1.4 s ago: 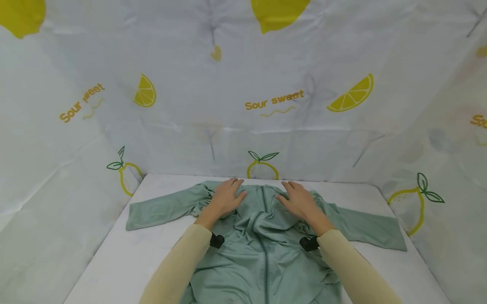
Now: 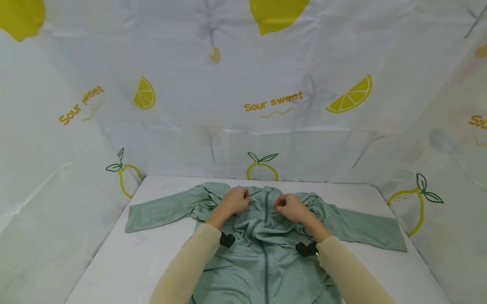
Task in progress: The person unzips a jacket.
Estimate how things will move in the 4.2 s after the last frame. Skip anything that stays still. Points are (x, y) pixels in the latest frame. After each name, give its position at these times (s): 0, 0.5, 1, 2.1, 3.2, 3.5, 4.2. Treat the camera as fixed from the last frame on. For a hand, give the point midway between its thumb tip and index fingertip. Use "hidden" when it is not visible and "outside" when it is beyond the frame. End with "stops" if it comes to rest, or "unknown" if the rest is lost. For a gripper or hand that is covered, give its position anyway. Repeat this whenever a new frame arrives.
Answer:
left hand: (254, 200) (268, 194) (266, 197) (267, 198) (255, 184) (266, 196) (254, 189)
right hand: (281, 208) (278, 214) (279, 216) (271, 202) (275, 211) (274, 207) (272, 216)

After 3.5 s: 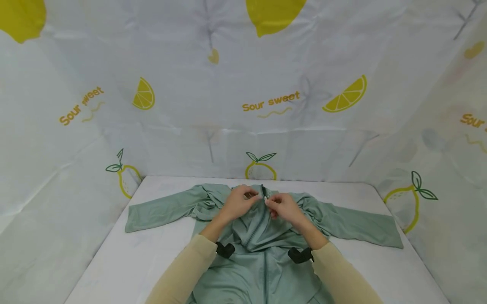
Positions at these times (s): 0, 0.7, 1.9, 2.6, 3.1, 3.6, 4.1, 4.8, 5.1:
left hand: (264, 195) (252, 188) (262, 195) (260, 204) (253, 197) (265, 215) (255, 202) (263, 226) (259, 217)
right hand: (272, 205) (271, 214) (267, 214) (271, 222) (273, 233) (274, 226) (271, 239) (271, 233) (272, 248)

